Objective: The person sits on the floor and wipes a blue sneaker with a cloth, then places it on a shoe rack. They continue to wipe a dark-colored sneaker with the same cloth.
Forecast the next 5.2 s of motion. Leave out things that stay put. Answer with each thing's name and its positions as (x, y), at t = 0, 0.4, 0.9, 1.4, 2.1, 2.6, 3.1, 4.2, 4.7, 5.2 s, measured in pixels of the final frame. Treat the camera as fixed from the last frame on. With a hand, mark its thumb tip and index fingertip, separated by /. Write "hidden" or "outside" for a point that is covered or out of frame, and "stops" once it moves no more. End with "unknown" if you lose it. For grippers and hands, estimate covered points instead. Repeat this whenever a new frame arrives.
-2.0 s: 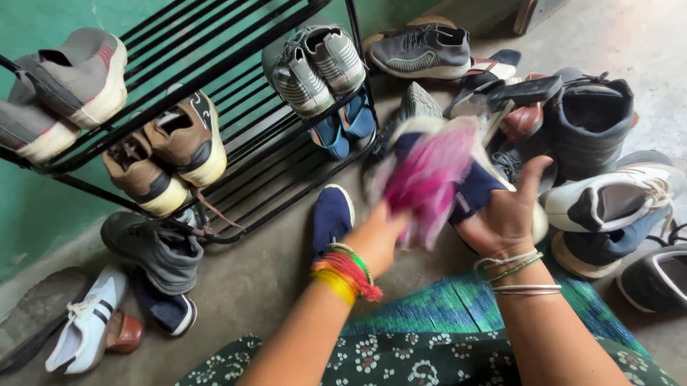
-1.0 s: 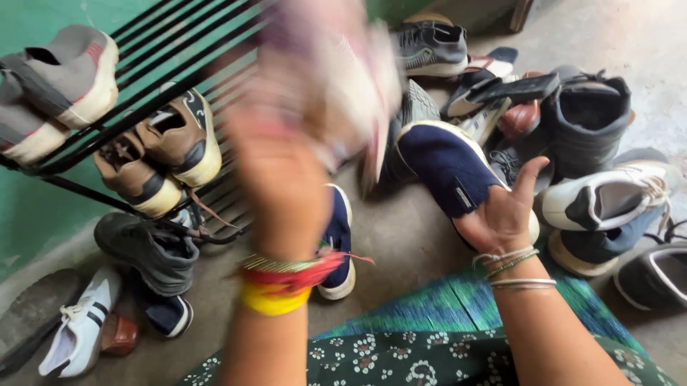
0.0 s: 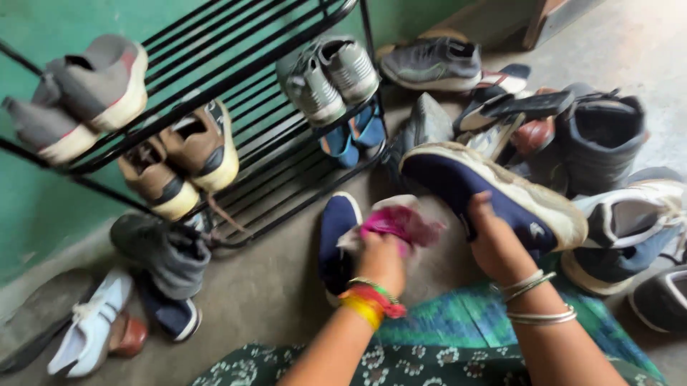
pink and white cloth: (395, 225) (386, 149) (436, 156) (404, 160) (453, 147) (392, 153) (397, 151) (434, 177) (370, 169) (359, 179)
navy slip-on sneaker: (494, 198) (481, 222) (497, 219) (474, 206) (481, 212) (469, 196) (467, 203) (439, 193) (431, 171) (409, 178)
left hand: (397, 248)/(395, 232) (423, 186)/(409, 165) (432, 203)/(456, 185) (390, 186)/(408, 175) (417, 184)/(428, 176) (387, 185)/(400, 178) (395, 184)/(409, 179) (448, 208)/(452, 172) (365, 168)/(348, 152) (388, 163)/(344, 155)
right hand: (473, 190)/(453, 208) (422, 240)/(431, 244) (431, 239)/(424, 233) (435, 223)/(429, 215) (430, 228)/(424, 220) (430, 223)/(425, 218) (424, 230)/(421, 226) (524, 164)/(436, 162) (545, 160)/(441, 155) (414, 212)/(401, 208)

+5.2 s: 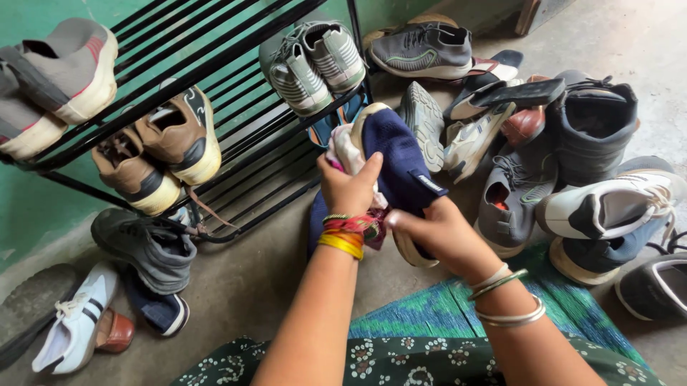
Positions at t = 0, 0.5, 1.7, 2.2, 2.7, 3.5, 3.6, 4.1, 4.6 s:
pink and white cloth: (352, 172) (388, 201) (379, 157) (404, 190) (381, 180) (360, 134) (371, 143) (375, 190) (372, 146)
navy slip-on sneaker: (403, 172) (458, 139) (479, 169) (483, 166) (477, 166) (413, 166) (423, 173) (418, 185) (433, 193)
left hand: (381, 156)/(337, 147) (439, 234)/(400, 192) (429, 185)/(398, 160) (435, 211)/(415, 183) (415, 202)/(397, 175) (397, 159)/(354, 126) (414, 168)/(366, 131) (399, 181)/(370, 164) (412, 188)/(405, 162)
right hand: (407, 206)/(394, 202) (483, 160)/(447, 146) (460, 171)/(438, 177) (457, 176)/(460, 195) (460, 174)/(465, 191) (424, 240)/(439, 243) (427, 242)/(441, 244) (470, 161)/(429, 171) (462, 174)/(440, 175)

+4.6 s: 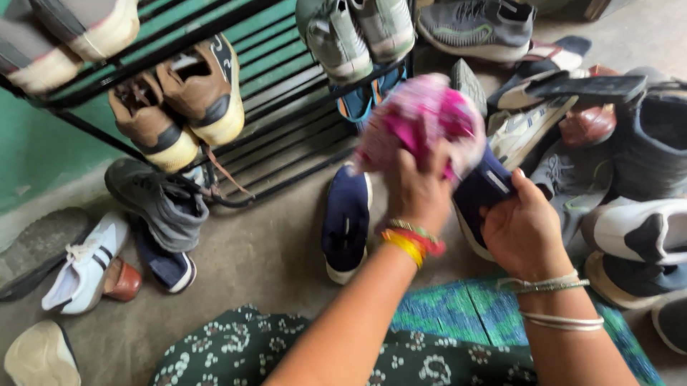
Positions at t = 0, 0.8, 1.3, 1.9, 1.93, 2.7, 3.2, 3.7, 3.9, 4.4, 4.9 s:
pink and white cloth: (424, 127) (392, 101) (422, 132) (322, 37) (294, 34) (410, 283) stops
navy slip-on sneaker: (481, 188) (468, 172) (477, 159) (489, 158) (489, 159) (447, 206) (440, 206) (543, 155) (645, 120) outside outside
navy slip-on sneaker: (347, 223) (347, 223) (347, 223) (347, 223) (347, 223) (347, 223) (307, 241) (404, 217) (543, 170) hidden hidden
left hand: (458, 178)/(456, 149) (410, 138)/(396, 106) (411, 128)/(391, 95) (390, 98)/(366, 55) (376, 92)/(347, 50) (359, 237)/(326, 222) (375, 236)/(343, 230) (474, 209)/(414, 162) (547, 212)/(455, 130) (571, 154)/(479, 83) (367, 98)/(335, 72)
right hand: (519, 171)/(493, 168) (593, 169)/(474, 173) (588, 168)/(468, 157) (604, 170)/(500, 167) (601, 169)/(497, 169) (454, 213)/(440, 224) (441, 247)/(482, 240) (542, 227)/(533, 220) (628, 222)/(609, 207) outside (534, 110)/(535, 72)

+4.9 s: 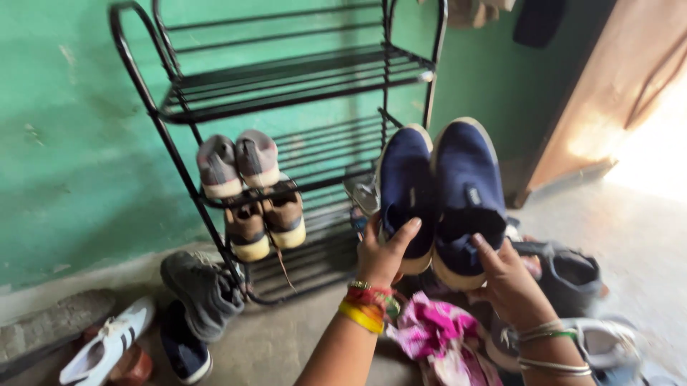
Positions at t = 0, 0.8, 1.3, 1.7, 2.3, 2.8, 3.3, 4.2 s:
navy slip-on sneaker: (468, 198) (406, 65) (409, 76) (408, 69) (407, 68) (410, 70) (414, 62) hidden
navy slip-on sneaker: (406, 193) (343, 78) (341, 77) (343, 70) (343, 69) (353, 73) (363, 68) hidden
left hand: (414, 225)/(388, 213) (344, 63)/(326, 96) (375, 114)/(339, 93) (382, 100)/(338, 100) (381, 97)/(334, 87) (381, 97)/(348, 78) (394, 91)/(355, 77) (399, 123)/(372, 108)
right hand: (477, 240)/(475, 227) (427, 70)/(421, 89) (414, 90)/(416, 88) (401, 97)/(415, 90) (407, 100)/(425, 43) (411, 110)/(426, 47) (417, 102)/(432, 36) (433, 127)/(449, 109)

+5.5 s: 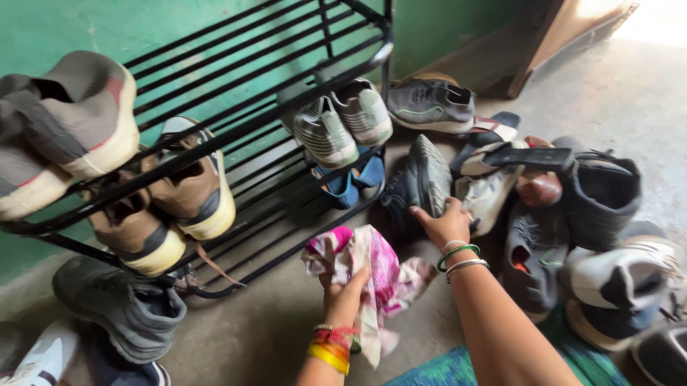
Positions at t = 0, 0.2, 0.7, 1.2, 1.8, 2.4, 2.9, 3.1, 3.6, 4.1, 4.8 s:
pink and white cloth: (365, 273) (347, 278) (330, 265) (371, 285) (388, 291) (400, 272) (412, 250) (390, 265) (417, 255) (333, 156) (391, 281)
dark grey lace-up sneaker: (419, 188) (415, 187) (429, 248) (420, 243) (448, 269) (460, 244) (470, 236) (463, 241) (479, 280) (493, 260) (418, 280)
left hand: (366, 268)/(357, 257) (339, 269)/(317, 259) (322, 261)/(295, 263) (363, 272)/(342, 246) (377, 291)/(378, 271) (391, 267)/(382, 237) (398, 237)/(396, 224) (377, 250)/(374, 240) (396, 249)/(386, 227) (374, 215)/(371, 194) (408, 281)/(401, 253)
right hand: (413, 210)/(452, 199) (425, 204)/(451, 203) (476, 287)/(481, 310) (432, 232)/(428, 235) (485, 265)/(466, 256) (465, 262)/(450, 242) (481, 249)/(464, 228) (469, 251)/(452, 234) (475, 293)/(461, 267) (493, 284)/(482, 266) (385, 324)/(380, 324)

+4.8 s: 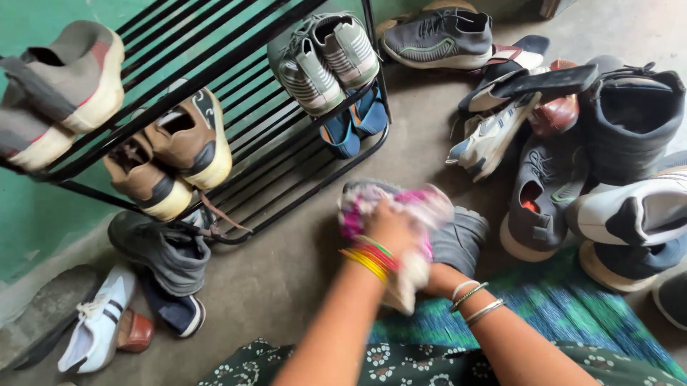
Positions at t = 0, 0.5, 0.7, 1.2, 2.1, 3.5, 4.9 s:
pink and white cloth: (395, 231) (411, 206) (374, 178) (394, 182) (419, 202) (432, 225) (393, 94)
dark grey lace-up sneaker: (445, 236) (457, 232) (444, 215) (452, 206) (439, 181) (432, 196) (459, 191)
left hand: (410, 230)/(404, 203) (435, 213)/(426, 207) (410, 190)/(402, 181) (394, 173)/(393, 171) (409, 203)/(408, 186) (420, 217)/(432, 195) (405, 119)/(405, 108)
right hand: (410, 279)/(406, 279) (414, 272)/(409, 265) (418, 239)/(416, 225) (419, 238)/(429, 224) (465, 180)/(450, 180) (494, 180)/(439, 181) (548, 163)/(456, 160)

